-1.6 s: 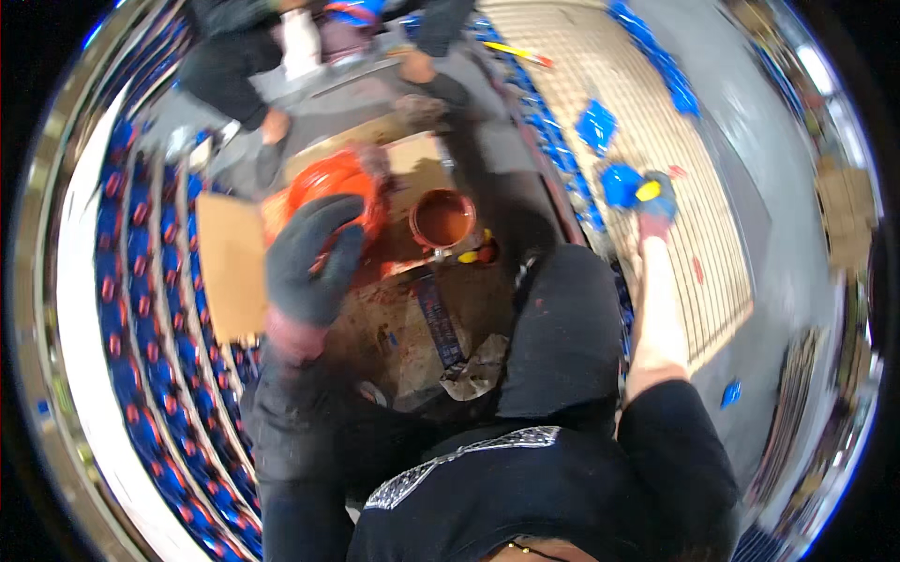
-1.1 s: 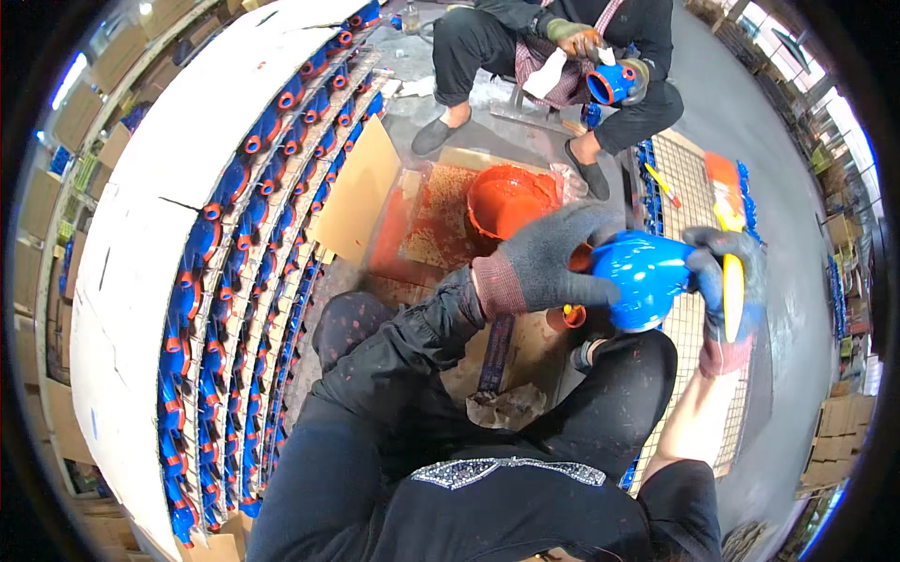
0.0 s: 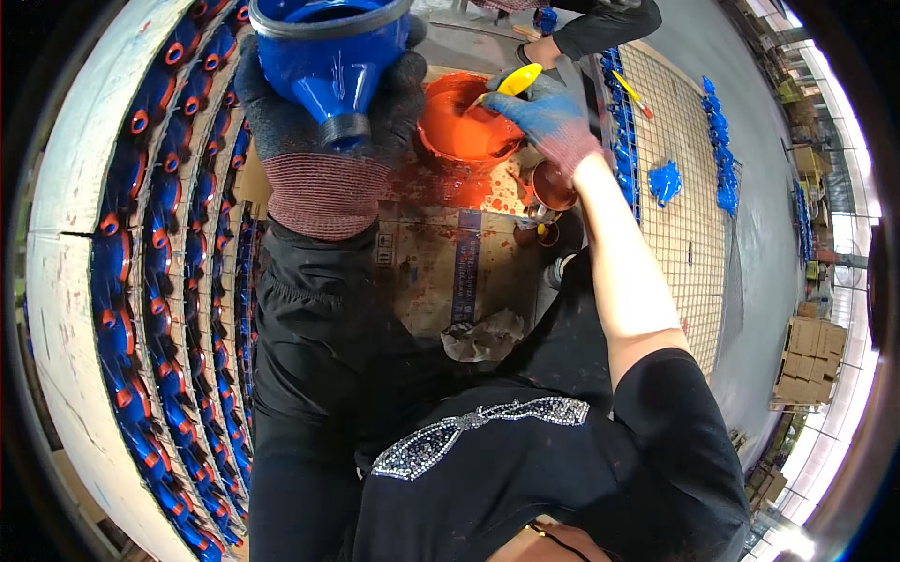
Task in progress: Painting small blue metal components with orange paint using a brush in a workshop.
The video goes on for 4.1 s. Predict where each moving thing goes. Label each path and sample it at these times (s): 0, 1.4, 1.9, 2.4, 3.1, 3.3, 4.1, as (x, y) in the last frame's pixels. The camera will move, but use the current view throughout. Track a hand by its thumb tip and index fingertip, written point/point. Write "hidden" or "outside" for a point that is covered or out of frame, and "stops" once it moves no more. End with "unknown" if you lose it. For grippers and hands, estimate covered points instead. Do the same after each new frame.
blue metal valve housing: (330, 59) (554, 117) (489, 103) (485, 125) (544, 178) (540, 165) (453, 128)
yellow-handled paintbrush: (509, 86) (698, 131) (646, 121) (601, 104) (649, 115) (662, 129) (618, 155)
left hand: (240, 47)/outside (532, 161)/(555, 74) (407, 58)/(495, 58) (397, 86)/(529, 84) (514, 205)/(559, 149) (511, 192)/(550, 137) (403, 91)/(457, 75)
right hand: (490, 104)/(494, 94) (677, 127)/(700, 99) (658, 158)/(695, 133) (644, 142)/(653, 112) (631, 117)/(628, 94) (636, 134)/(639, 108) (600, 175)/(630, 155)

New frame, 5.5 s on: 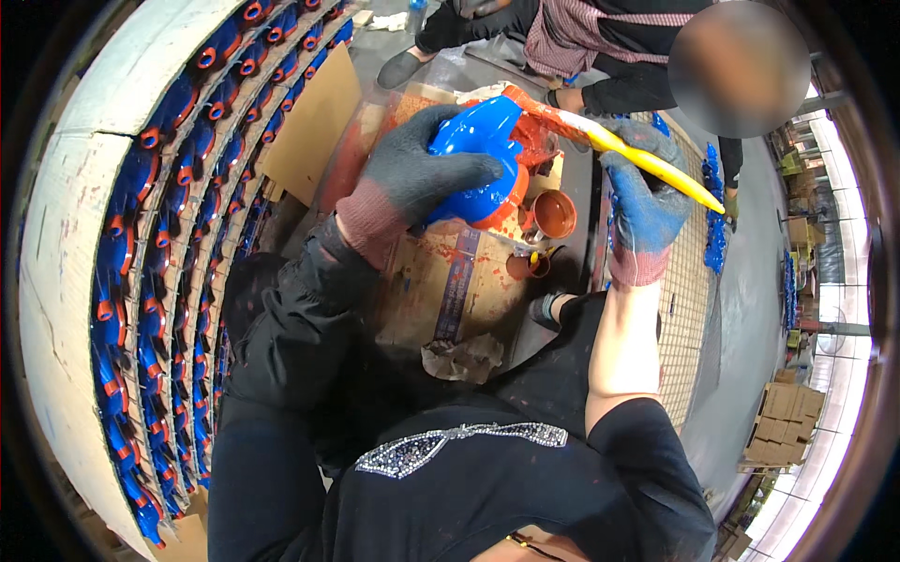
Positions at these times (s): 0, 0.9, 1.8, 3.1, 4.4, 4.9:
blue metal valve housing: (475, 155) (436, 92) (501, 173) (469, 154) (489, 138) (488, 144)
yellow-handled paintbrush: (613, 146) (528, 142) (600, 144) (585, 155) (630, 305) (568, 351)
left hand: (495, 160)/(481, 124) (333, 76)/(421, 58) (482, 205)/(491, 141) (410, 115)/(514, 135) (462, 112)/(495, 105) (449, 110)/(483, 113)
right hand: (600, 156)/(620, 131) (502, 152)/(503, 140) (578, 146)/(583, 130) (576, 170)/(584, 149) (606, 286)/(616, 279) (548, 311)/(556, 309)

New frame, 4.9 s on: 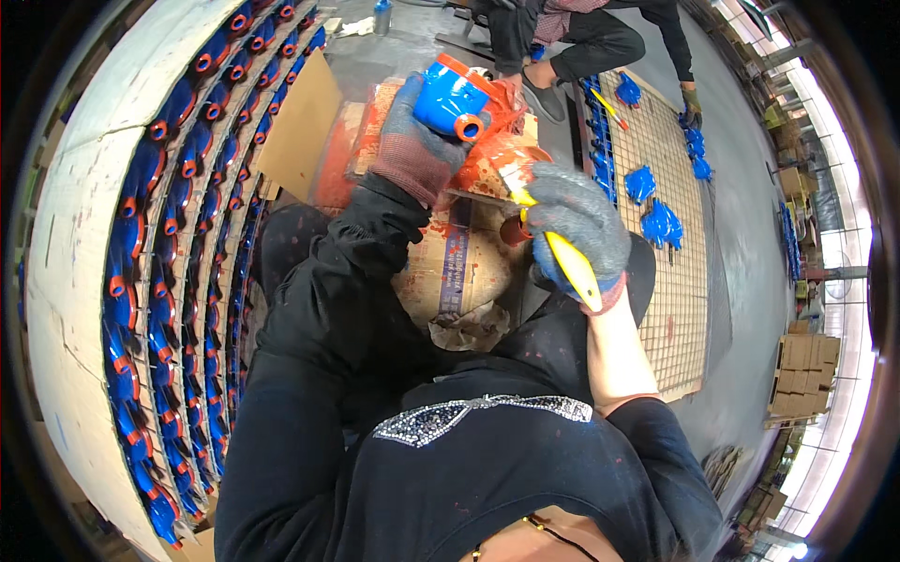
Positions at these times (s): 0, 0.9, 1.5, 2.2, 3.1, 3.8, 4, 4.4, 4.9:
blue metal valve housing: (456, 101) (414, 90) (448, 107) (480, 98) (486, 96) (488, 109) (477, 111) (467, 106) (487, 119)
yellow-handled paintbrush: (548, 236) (618, 324) stops
black spray can: hidden hidden hidden (669, 272) (671, 228) (601, 188) (575, 165) (661, 232) (597, 293)
left hand: (417, 76)/(448, 78) (387, 61)/(417, 61) (399, 72)/(440, 74) (413, 85)/(441, 70) (409, 83)/(443, 62) (422, 74)/(465, 68) (415, 76)/(461, 72) (398, 72)/(448, 63) (416, 77)/(482, 72)
right hand: (529, 223)/(534, 215) (620, 320)/(619, 313) (565, 341)/(569, 330) (660, 299)/(693, 269) (668, 218)/(710, 198) (543, 199)/(549, 124) (531, 187)/(527, 115) (614, 218)/(642, 137) (583, 298)/(602, 274)

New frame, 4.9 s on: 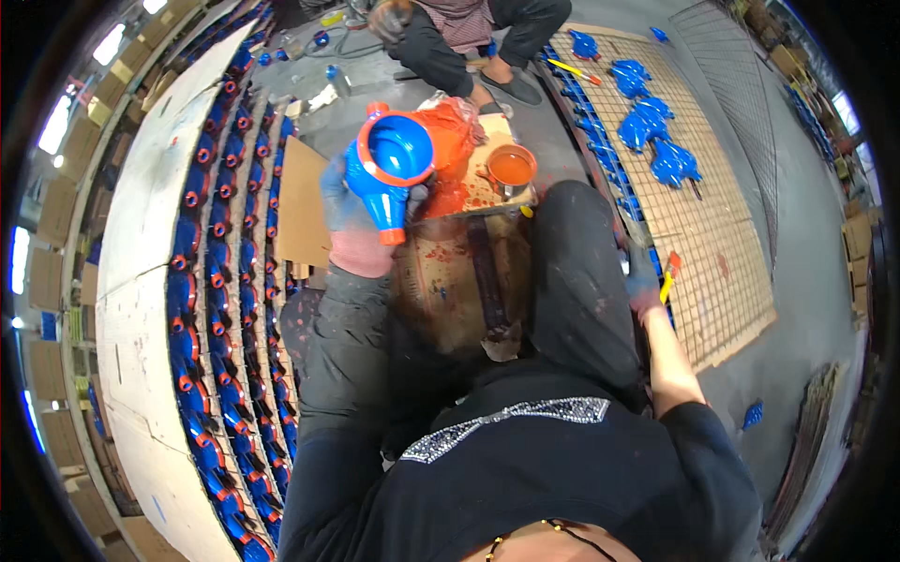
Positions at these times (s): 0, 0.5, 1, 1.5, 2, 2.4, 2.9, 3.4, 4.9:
blue metal valve housing: (388, 166) (406, 172) (449, 166) (659, 198) (705, 230) (708, 297) stops
yellow-handled paintbrush: (668, 278) (668, 278) (668, 278) (668, 278) (668, 278) (668, 278) (664, 294) (659, 285) (675, 189)
black spray can: (624, 260) (618, 282) (612, 303) stops
left hand: (334, 154)/(391, 116) (352, 165)/(405, 138) (418, 157)/(479, 146) (636, 184)/(629, 160) (660, 246)/(661, 254) (737, 463)/(756, 406) unknown
right hand: (616, 270)/(626, 238) (601, 300)/(600, 287) (632, 221)/(632, 204) (696, 236)/(654, 165) (727, 234)/(708, 213) (697, 289)/(720, 294) (669, 281)/(674, 268) (656, 288)/(656, 285) (663, 186)/(669, 183)

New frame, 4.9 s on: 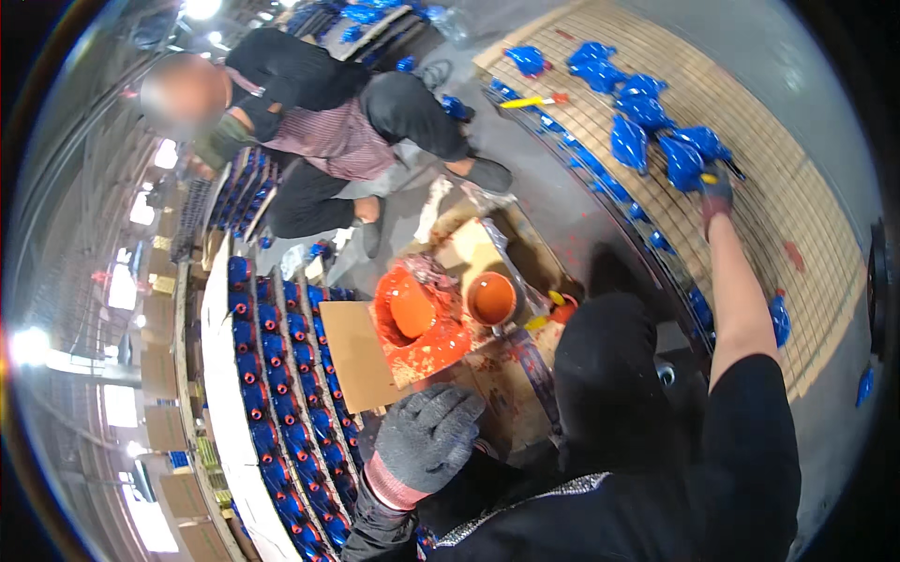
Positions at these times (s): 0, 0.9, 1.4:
yellow-handled paintbrush: (710, 178) (737, 240) outside
blue metal valve housing: (682, 162) (692, 235) (403, 479)
left hand: (468, 433)/(476, 407) (389, 466)/(378, 445) (340, 496)/(322, 483)
right hand: (697, 175)/(703, 167) (731, 166)/(727, 144) (433, 401)/(394, 384)

